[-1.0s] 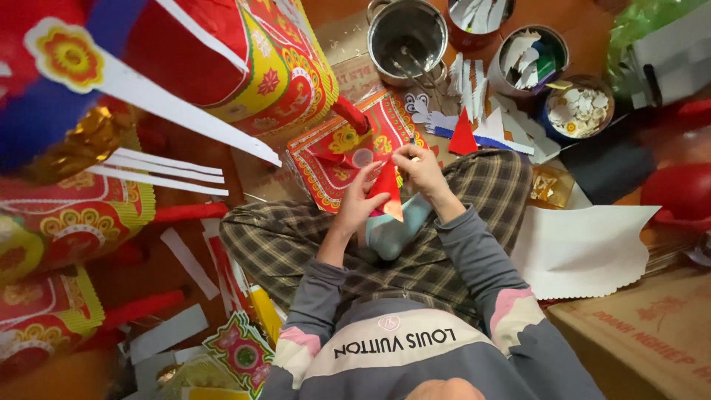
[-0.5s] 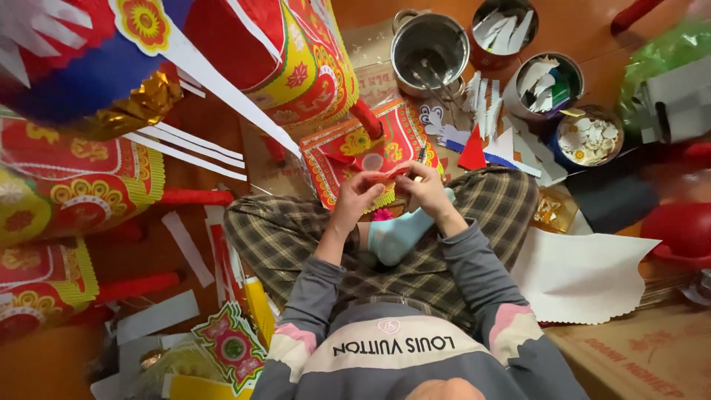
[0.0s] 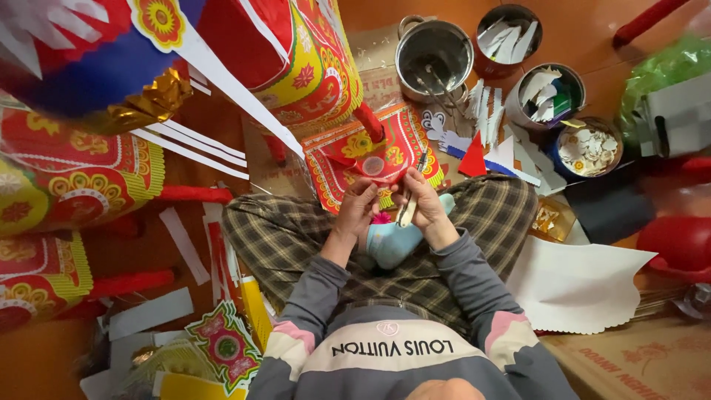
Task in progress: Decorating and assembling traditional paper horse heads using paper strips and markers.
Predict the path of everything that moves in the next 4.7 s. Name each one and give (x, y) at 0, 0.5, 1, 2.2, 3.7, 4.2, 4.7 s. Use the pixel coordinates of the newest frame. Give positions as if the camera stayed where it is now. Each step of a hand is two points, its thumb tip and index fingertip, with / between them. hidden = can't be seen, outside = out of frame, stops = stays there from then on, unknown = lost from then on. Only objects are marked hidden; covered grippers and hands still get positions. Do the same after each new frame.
red triangular paper piece: (388, 180) (383, 186) (385, 170) (378, 165) (379, 178) (381, 182) (375, 182)
small cream stapler: (407, 210) (402, 210) hidden (401, 172) (389, 197) (462, 158) (462, 158)
left hand: (379, 186)/(375, 184) (382, 182)/(380, 171) (381, 182)/(378, 151) (367, 175)/(367, 180) (382, 182)/(376, 177) (386, 186)/(387, 182) (373, 191)/(379, 182)
right hand: (404, 175)/(404, 175) (386, 188)/(388, 182) (375, 194)/(378, 187) (402, 166)/(394, 159) (382, 198)/(389, 180) (410, 169)/(405, 161) (390, 188)/(390, 183)

